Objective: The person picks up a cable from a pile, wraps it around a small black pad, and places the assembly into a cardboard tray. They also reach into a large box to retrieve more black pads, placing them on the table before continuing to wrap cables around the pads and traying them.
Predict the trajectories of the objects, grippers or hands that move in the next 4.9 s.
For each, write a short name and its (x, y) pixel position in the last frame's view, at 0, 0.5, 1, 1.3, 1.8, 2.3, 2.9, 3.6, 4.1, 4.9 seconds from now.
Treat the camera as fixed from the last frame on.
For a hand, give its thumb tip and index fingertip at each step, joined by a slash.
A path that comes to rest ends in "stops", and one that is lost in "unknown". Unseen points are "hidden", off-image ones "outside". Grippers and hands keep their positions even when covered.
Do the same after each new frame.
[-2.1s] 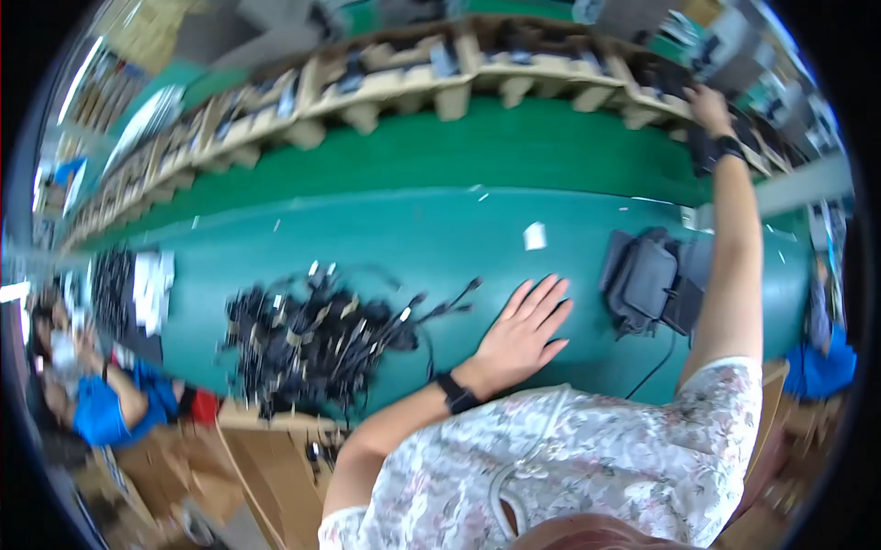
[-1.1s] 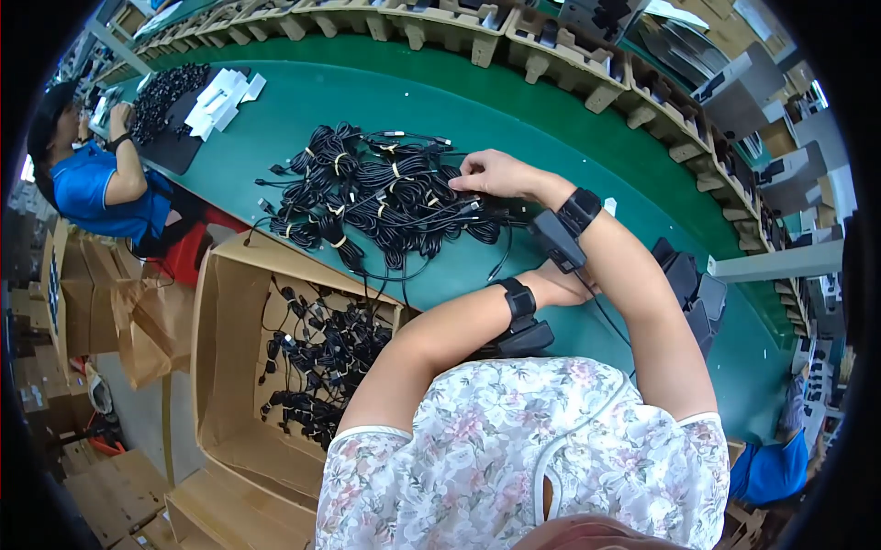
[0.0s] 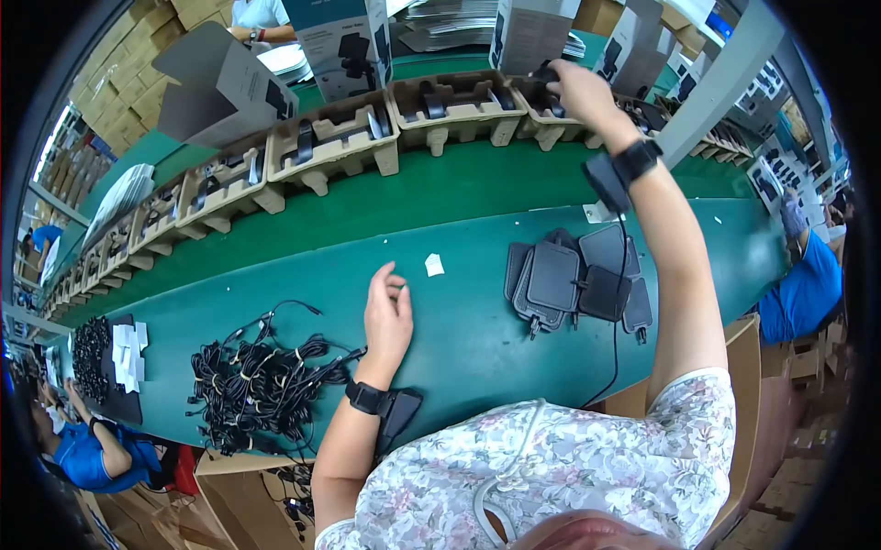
black rectangular pad: (553, 275) (553, 275) (553, 275) (553, 275) (553, 275) (515, 273) (502, 65) (503, 76) stops
left hand: (405, 289)/(397, 268) (396, 296)/(395, 277) (395, 297)/(397, 285) (389, 295)/(395, 287) (379, 289)/(386, 285) (380, 284)/(388, 282) (380, 294)/(388, 291) (374, 301)/(383, 298) (370, 301)/(378, 298) (250, 345)/(244, 333)
right hand: (550, 87)/(548, 70) (530, 86)/(531, 86) (536, 93)/(540, 81) (526, 87)/(526, 86) (547, 243)/(506, 216) (543, 277)/(508, 249) (533, 49)/(534, 51) (600, 71)/(601, 70) (583, 71)/(588, 67) (586, 82)/(583, 69)

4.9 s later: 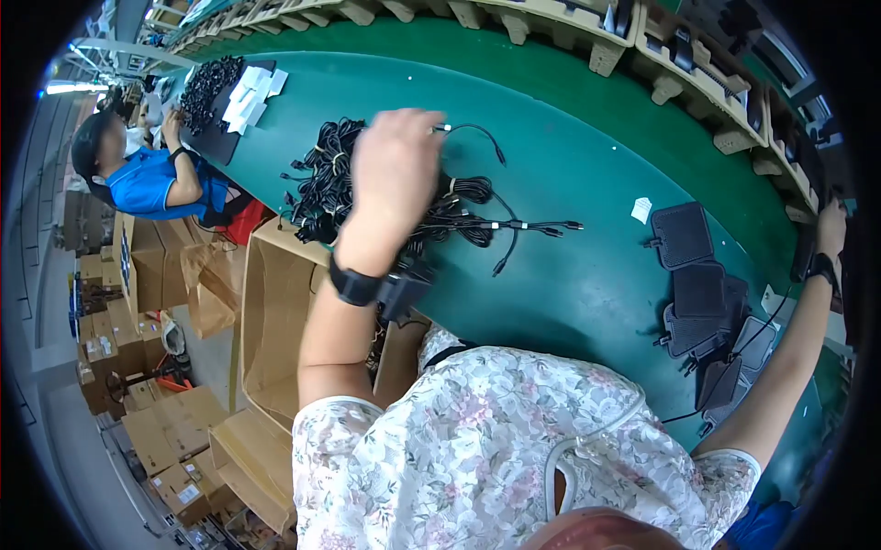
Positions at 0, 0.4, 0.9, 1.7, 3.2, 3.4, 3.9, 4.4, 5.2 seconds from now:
coiled black USB cable: (465, 188) (465, 188) (508, 146) (654, 236) hidden hidden hidden hidden hidden
black rectangular pad: (681, 234) (681, 234) (681, 234) (681, 234) (681, 234) (681, 234) (712, 208) (703, 204) (796, 144)
left hand: (436, 144)/(440, 128) (471, 222)/(470, 197) (546, 298)/(557, 272) (622, 230)/(628, 209) (578, 215)/(590, 198) (583, 211)/(594, 204) (622, 257)/(630, 255) (670, 222)/(667, 227) (478, 268)/(482, 248)
right hand: (826, 196)/(831, 185) (587, 128)/(582, 109) (524, 157)/(532, 148) (650, 235)/(662, 211) (803, 144)/(810, 156) (798, 133)/(810, 133) (680, 208)/(695, 199) (719, 230)/(719, 222) (808, 141)/(810, 149)

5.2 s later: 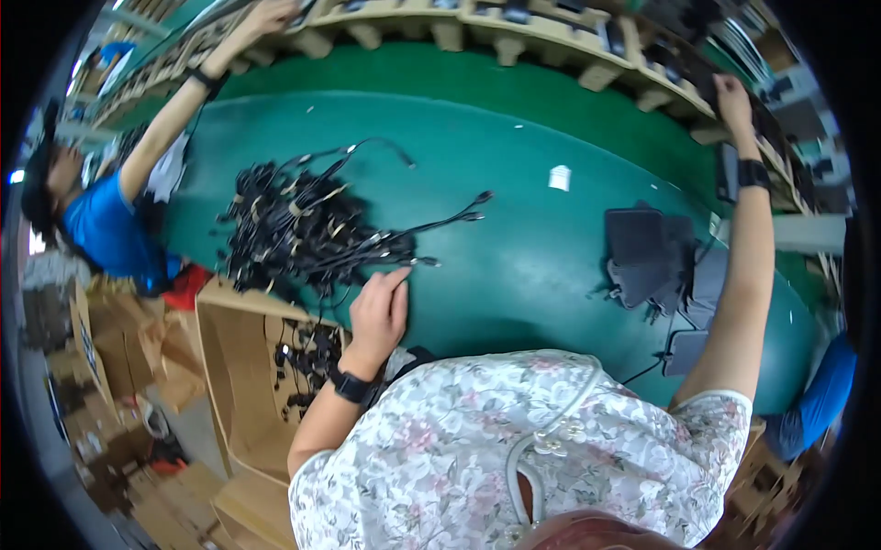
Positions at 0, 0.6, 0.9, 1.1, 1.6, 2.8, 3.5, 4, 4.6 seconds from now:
black rectangular pad: (702, 80) (727, 89) (719, 87) (718, 90) (720, 91) hidden hidden (751, 126) (751, 126)
coiled black USB cable: hidden hidden hidden hidden hidden (287, 206) (518, 151) (602, 214) (608, 255)
left hand: (401, 283)/(399, 263) (411, 273)/(413, 262) (404, 282)/(407, 272) (399, 285)/(401, 272) (393, 282)/(397, 271) (421, 274)/(419, 268) (444, 186)/(489, 185) (564, 220)/(575, 189) (572, 257)/(580, 251)
right hand: (714, 72)/(719, 79) (731, 88)/(737, 92) (730, 98)/(729, 100) (732, 105)/(732, 103) (734, 102)/(735, 103) (307, 201)/(295, 187) (534, 117)/(510, 126) (615, 200)/(596, 183) (621, 253)/(618, 223)

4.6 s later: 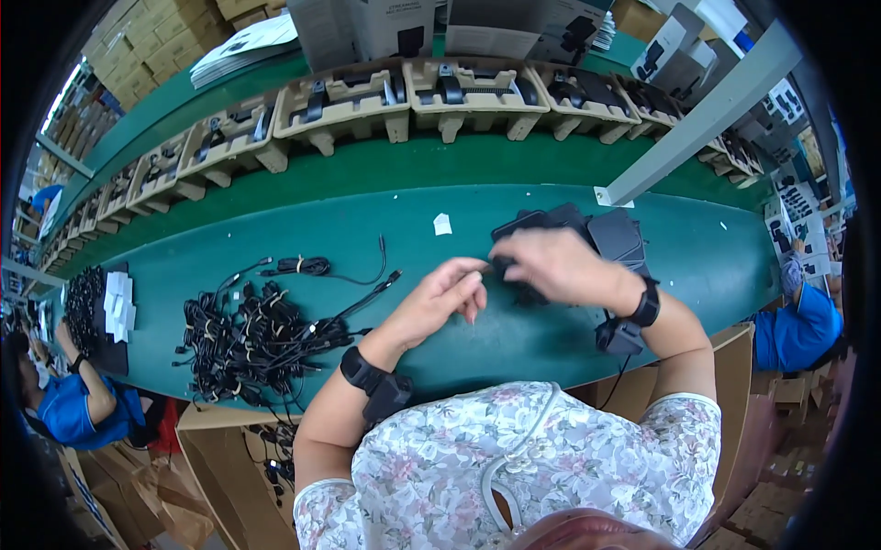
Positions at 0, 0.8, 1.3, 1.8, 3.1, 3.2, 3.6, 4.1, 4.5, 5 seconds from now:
black rectangular pad: (523, 228) (523, 228) (523, 228) (523, 228) (534, 75) (546, 79) (541, 83) (531, 91) (511, 109) (511, 109)
coiled black USB cable: (303, 265) (303, 265) (303, 265) (303, 265) (303, 265) (303, 265) (303, 265) (337, 228) (410, 226) (431, 299)
left hand: (476, 284)/(484, 276) (400, 284)/(396, 264) (396, 284)/(393, 263) (397, 282)/(397, 263) (350, 333)/(349, 317) (354, 329)/(352, 313) (362, 317)/(361, 305) (390, 298)/(411, 292) (446, 297)/(453, 276) (429, 295)/(441, 292)
right hand: (518, 261)/(504, 238) (553, 74)/(557, 75) (547, 73)/(558, 74) (553, 79)/(561, 78) (549, 73)/(558, 81) (554, 78)/(563, 80) (348, 210)/(349, 189) (338, 223)/(325, 225) (427, 213)/(389, 236) (453, 309)/(424, 277)

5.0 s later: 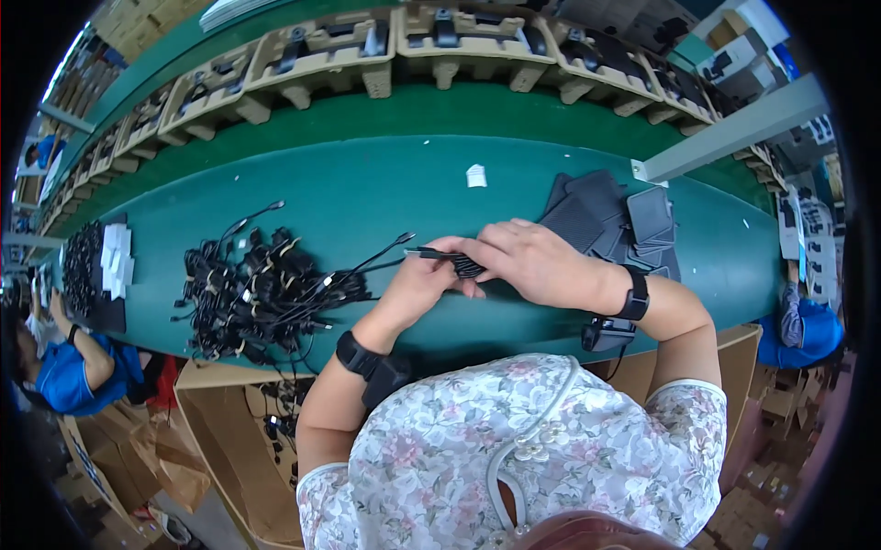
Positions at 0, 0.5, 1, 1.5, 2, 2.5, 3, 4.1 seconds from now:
coiled black USB cable: (467, 263) (606, 15) (599, 42) hidden hidden hidden hidden hidden
black rectangular pad: (571, 225) (571, 225) (571, 225) (571, 225) (571, 225) (571, 225) (570, 209) (588, 23)
left hand: (465, 257)/(478, 255) (426, 250)/(432, 242) (420, 250)/(427, 242) stops
right hand: (490, 275)/(463, 237) (604, 19)/(607, 14) (597, 37)/(602, 27) (571, 22)/(586, 28) (584, 37)/(591, 36) (584, 95)/(592, 72) (542, 246)/(542, 227) (601, 15)/(610, 12)

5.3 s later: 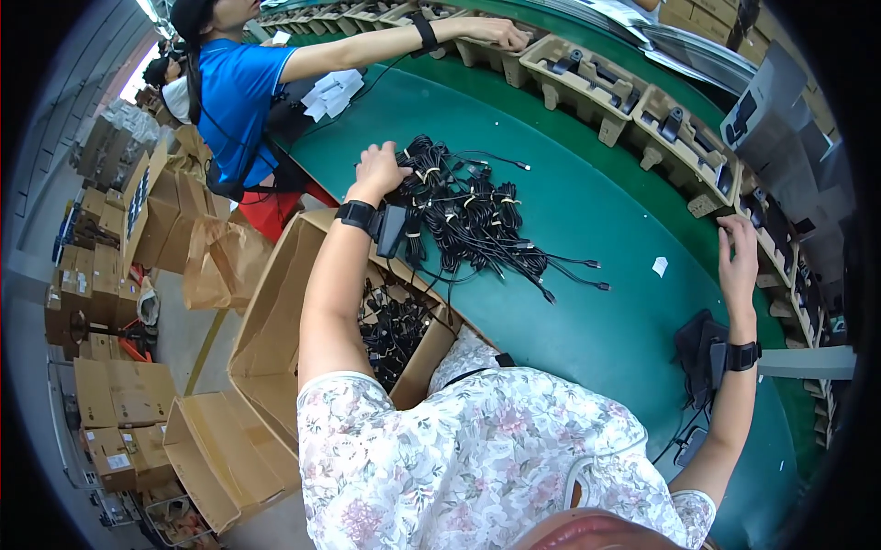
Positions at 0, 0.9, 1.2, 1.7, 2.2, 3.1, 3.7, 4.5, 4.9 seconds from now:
coiled black USB cable: (401, 162) (579, 222) (601, 206) (706, 207) (651, 281) hidden hidden hidden hidden
black rectangular pad: (735, 333) (735, 333) (735, 333) (735, 333) (735, 333) (735, 333) (735, 333) (724, 328) (769, 192)
left hand: (414, 163)/(401, 146) (568, 208)/(572, 200) (586, 222)/(588, 185) (647, 320)/(654, 317) (632, 294)/(640, 290) (575, 295)/(595, 297) (578, 292)/(595, 295) stops
right hand: (726, 232)/(725, 222) (609, 213)/(612, 180) (604, 219)/(595, 203) (725, 204)/(693, 180) (660, 301)/(665, 271) (767, 198)/(775, 203) (772, 220)/(773, 213) (716, 325)/(726, 300) (778, 182)/(779, 195)

